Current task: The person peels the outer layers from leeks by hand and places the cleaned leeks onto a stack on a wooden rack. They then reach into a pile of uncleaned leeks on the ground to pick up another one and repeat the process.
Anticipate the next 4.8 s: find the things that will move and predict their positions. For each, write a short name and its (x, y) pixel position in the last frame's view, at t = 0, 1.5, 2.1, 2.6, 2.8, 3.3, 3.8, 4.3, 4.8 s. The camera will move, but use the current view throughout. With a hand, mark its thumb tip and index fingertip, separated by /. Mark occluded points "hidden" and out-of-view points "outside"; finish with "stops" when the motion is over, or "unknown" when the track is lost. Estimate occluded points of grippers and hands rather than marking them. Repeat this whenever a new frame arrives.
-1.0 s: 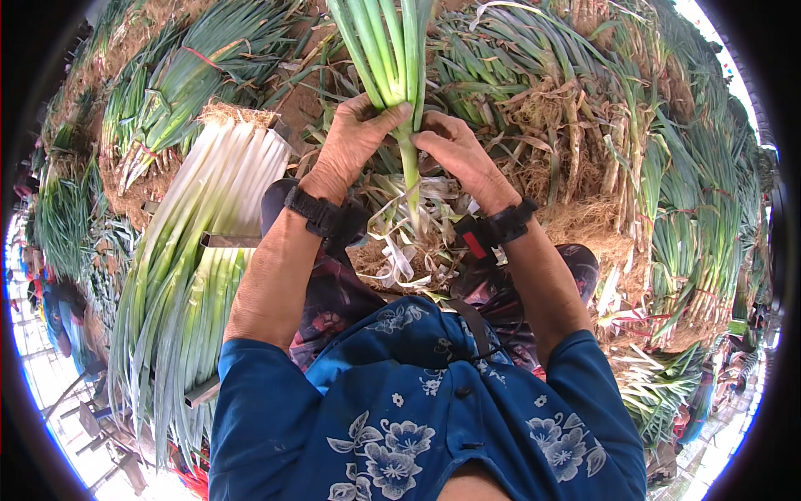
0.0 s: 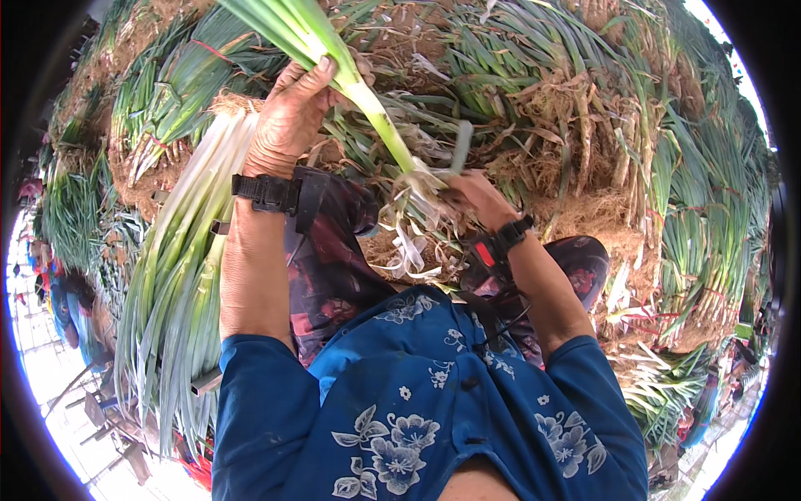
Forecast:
long leek with white stalk and green leaves: (368, 103) (394, 137) (324, 113) (261, 138) (293, 128) (293, 131) (273, 80) (344, 102) (282, 139)
pale strip of outer leek skin: hidden (393, 202) (502, 187) (573, 199) hidden hidden hidden hidden hidden
left hand: (337, 62)/(355, 54) (387, 113)/(396, 112) (255, 65)/(270, 75) (187, 76)/(201, 81) (220, 52)/(237, 58) (204, 75)/(217, 78) (190, 64)/(208, 61) (371, 143)/(375, 135) (247, 145)/(250, 138)
right hand: (446, 178)/(445, 185) (421, 205)/(425, 196) (543, 165)/(542, 171) (609, 185)/(606, 179) (443, 150)/(422, 136) (501, 209)/(457, 229) (467, 185)/(464, 160) (485, 131)/(452, 119) (547, 139)/(544, 144)

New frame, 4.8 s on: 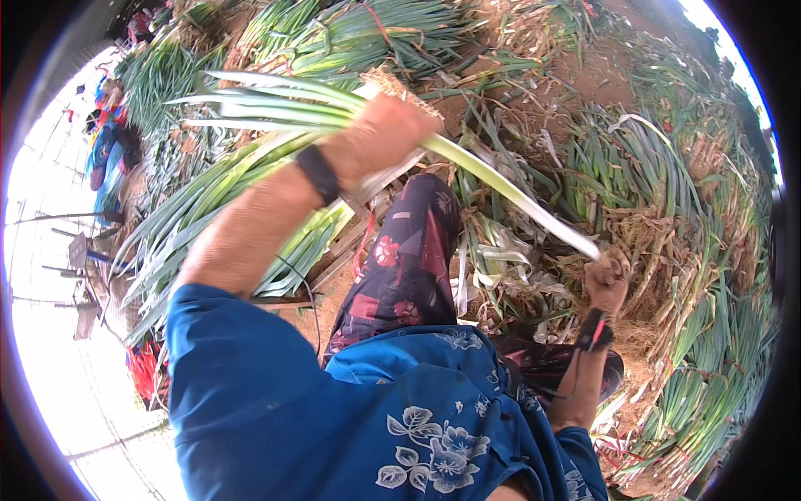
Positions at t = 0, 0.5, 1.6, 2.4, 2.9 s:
long leek with white stalk and green leaves: (442, 147) (279, 142) hidden hidden hidden
unpeeled leek with muddy roots: hidden hidden hidden (693, 280) (662, 245)
left hand: (409, 132)/(415, 128) (277, 166)/(267, 155) (273, 161)/(271, 139) (301, 134)/(304, 124) (476, 150)/(480, 145)
right hand: (621, 258)/(617, 260) (596, 270)/(592, 265) (538, 286)/(535, 275) (676, 289)/(675, 290) (608, 253)/(605, 252)

